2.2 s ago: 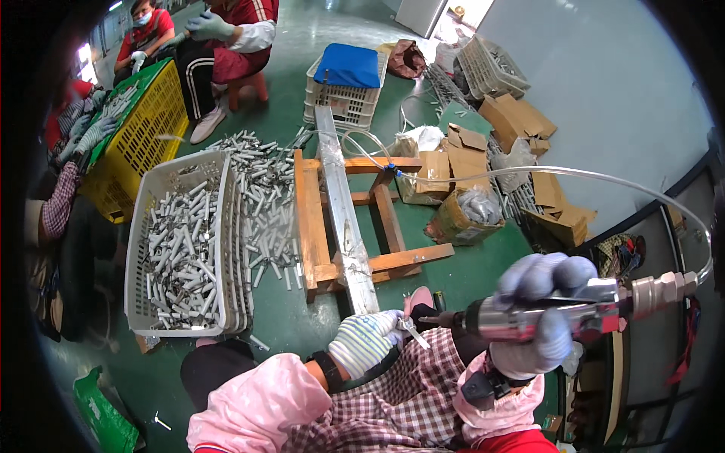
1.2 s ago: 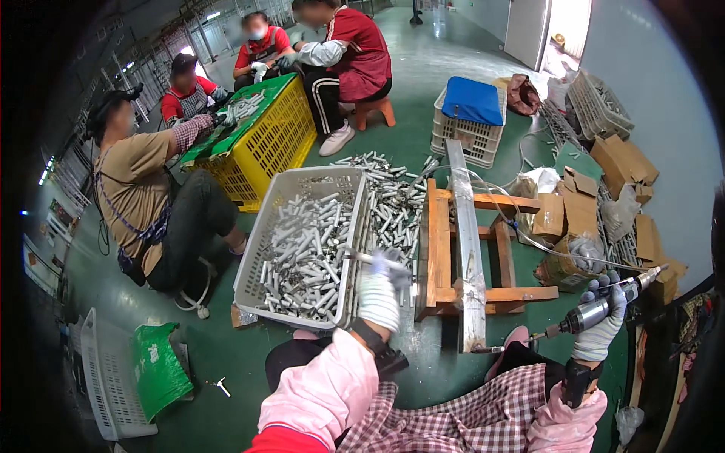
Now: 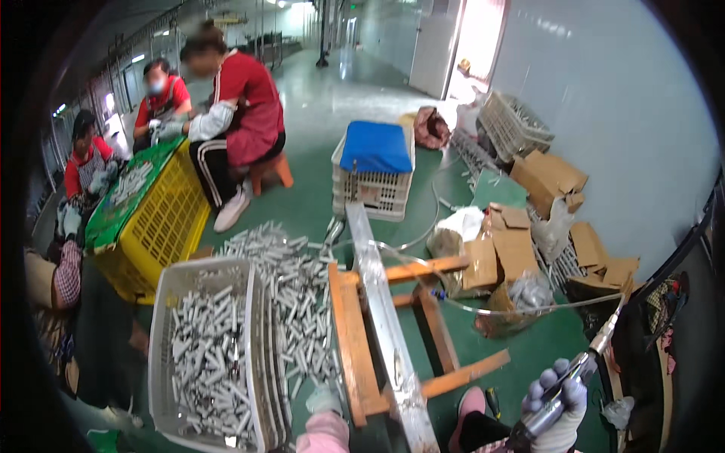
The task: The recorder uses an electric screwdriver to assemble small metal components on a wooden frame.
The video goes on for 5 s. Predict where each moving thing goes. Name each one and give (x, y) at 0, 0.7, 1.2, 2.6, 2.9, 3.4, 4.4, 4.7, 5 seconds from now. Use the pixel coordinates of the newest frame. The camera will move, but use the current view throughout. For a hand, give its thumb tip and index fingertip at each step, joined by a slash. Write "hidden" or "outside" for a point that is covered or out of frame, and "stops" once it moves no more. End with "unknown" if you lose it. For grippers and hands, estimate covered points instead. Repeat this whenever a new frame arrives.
pneumatic screwdriver with air hose: (552, 408) (548, 410) (558, 404) (591, 400) (631, 432) outside outside outside outside
left hand: (338, 386)/(320, 380) (327, 394)/(316, 386) (317, 409)/(320, 419) outside outside outside/(460, 452) outside/(451, 451) outside/(457, 450) outside
right hand: (578, 377)/(565, 362) (567, 380)/(559, 366) (566, 388)/(558, 373) (617, 375)/(609, 357) (667, 410)/(670, 372) outside/(617, 431) outside/(614, 443) outside/(609, 452) outside

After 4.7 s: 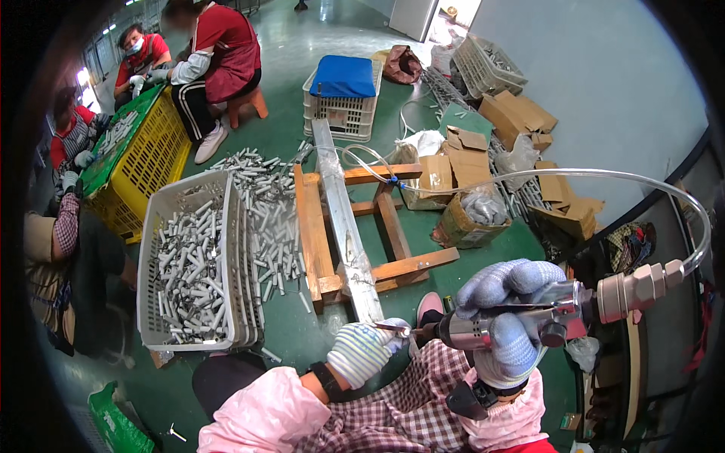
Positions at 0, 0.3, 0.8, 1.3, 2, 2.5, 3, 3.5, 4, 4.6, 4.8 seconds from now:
pneumatic screwdriver with air hose: (521, 320) (512, 321) (484, 331) (465, 324) (486, 316) (489, 315) (490, 320) (484, 316) (488, 314) (480, 319) (478, 320)
right hand: (496, 333)/(523, 278) (479, 334)/(507, 279) (420, 342)/(444, 296) (407, 333)/(427, 285) (423, 310)/(444, 272) (427, 319)/(449, 270) (427, 328)/(446, 278) (427, 327)/(448, 277) (426, 329)/(445, 278) (423, 335)/(441, 280) (419, 336)/(439, 282)

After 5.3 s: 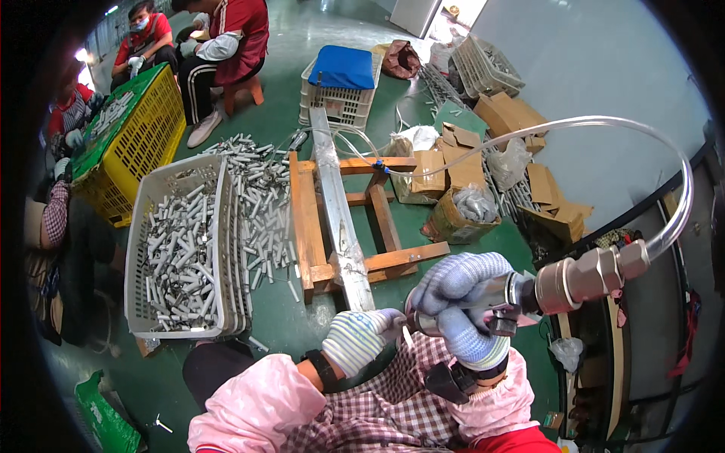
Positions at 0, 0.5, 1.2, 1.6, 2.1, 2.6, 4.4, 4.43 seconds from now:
pneumatic screwdriver with air hose: (489, 308) (543, 290) (496, 267) (475, 258) (467, 266) (459, 265) (483, 266) (483, 267)
small metal lever component: (403, 326) (394, 327) (360, 288) (306, 284) (280, 284) hidden hidden hidden
left hand: (397, 332)/(397, 321) (396, 331)/(397, 319) (383, 284)/(386, 286) (294, 269)/(307, 271) (262, 269)/(271, 269) (277, 309)/(274, 311) (360, 302)/(356, 286) (367, 307)/(362, 290)
right hand: (425, 313)/(439, 280) (544, 299)/(552, 246) (513, 247)/(501, 235) (487, 237)/(477, 225) (484, 237)/(473, 226) (474, 234)/(461, 226) (495, 245)/(486, 233) (498, 245)/(488, 233)

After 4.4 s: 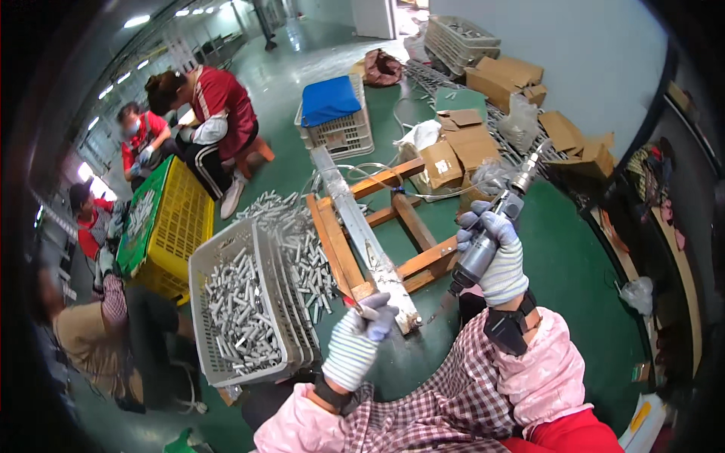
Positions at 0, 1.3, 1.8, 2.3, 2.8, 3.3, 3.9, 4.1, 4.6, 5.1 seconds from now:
pneumatic screwdriver with air hose: (485, 242) (505, 246) (473, 251) (473, 261) (440, 269) (449, 258) (432, 252) (434, 242) (449, 246) (434, 245)
small metal lever component: (365, 310) (424, 322) (430, 318) stops
left hand: (387, 312)/(385, 297) (418, 331)/(425, 313) (425, 329)/(423, 311) (426, 328)/(424, 313) (428, 328)/(425, 318) (430, 326)/(431, 316) (430, 328)/(420, 322) (429, 329)/(421, 320) (427, 328)/(425, 314) (426, 323)/(426, 316)
right hand: (491, 216)/(481, 207) (483, 250)/(494, 197) (445, 260)/(461, 206) (442, 273)/(460, 216) (393, 278)/(403, 233) (404, 271)/(412, 225) (391, 268)/(396, 225) (397, 260)/(398, 211) (406, 263)/(409, 221) (401, 262)/(403, 211)

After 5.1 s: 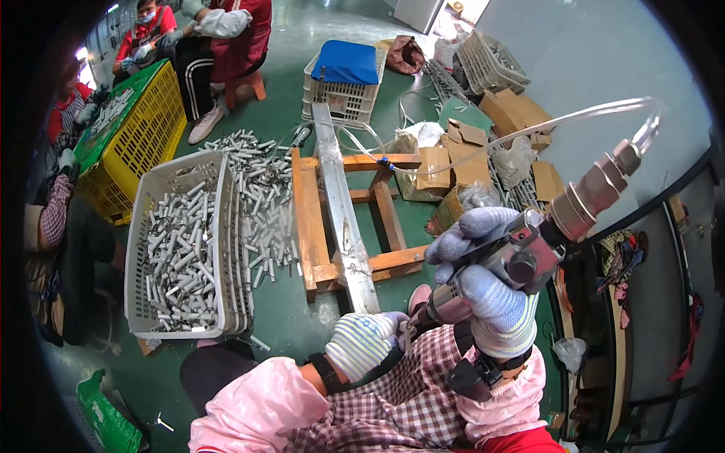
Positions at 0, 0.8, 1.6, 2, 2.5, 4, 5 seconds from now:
pneumatic screwdriver with air hose: (501, 270) (506, 291) (499, 308) (504, 316) (504, 314) stops
right hand: (458, 276)/(473, 220) (454, 305)/(473, 244) (454, 324)/(474, 253) (443, 321)/(470, 280) (448, 327)/(475, 269) (450, 326)/(461, 269) (442, 328)/(460, 271)

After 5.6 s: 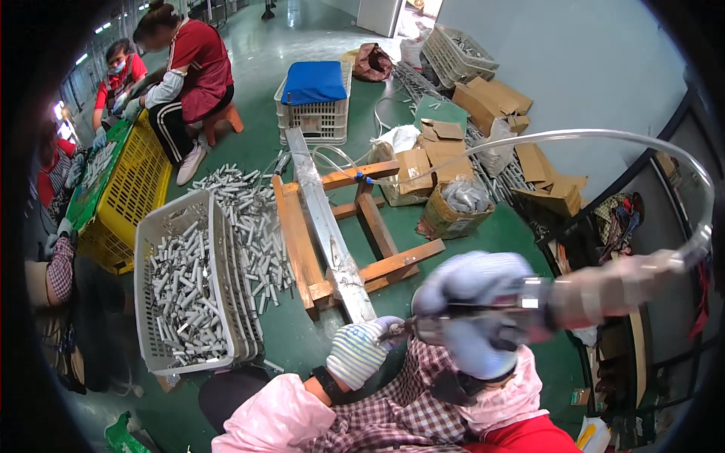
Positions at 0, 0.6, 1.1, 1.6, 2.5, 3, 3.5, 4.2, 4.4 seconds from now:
pneumatic screwdriver with air hose: (504, 317) (528, 263) (512, 292) (494, 297) (457, 310) (461, 307) (520, 275) (485, 260) (471, 260)
small metal lever component: (395, 332) (395, 328) (394, 327) (393, 330) (398, 330) (402, 333) (399, 328) (336, 297) (316, 311)
left hand: (401, 338)/(398, 325) (405, 329)/(406, 308) (403, 332)/(399, 314) (402, 334)/(397, 318) (399, 335)/(400, 323) (397, 336)/(399, 327) (410, 333)/(403, 313) (317, 277)/(351, 300) (288, 281)/(326, 304)
right hand: (429, 331)/(457, 279) (544, 246)/(538, 219) (483, 303)/(494, 256) (458, 312)/(469, 264) (402, 320)/(410, 263) (399, 317)/(411, 284) (521, 278)/(516, 221) (503, 230)/(487, 216) (488, 228)/(473, 216)

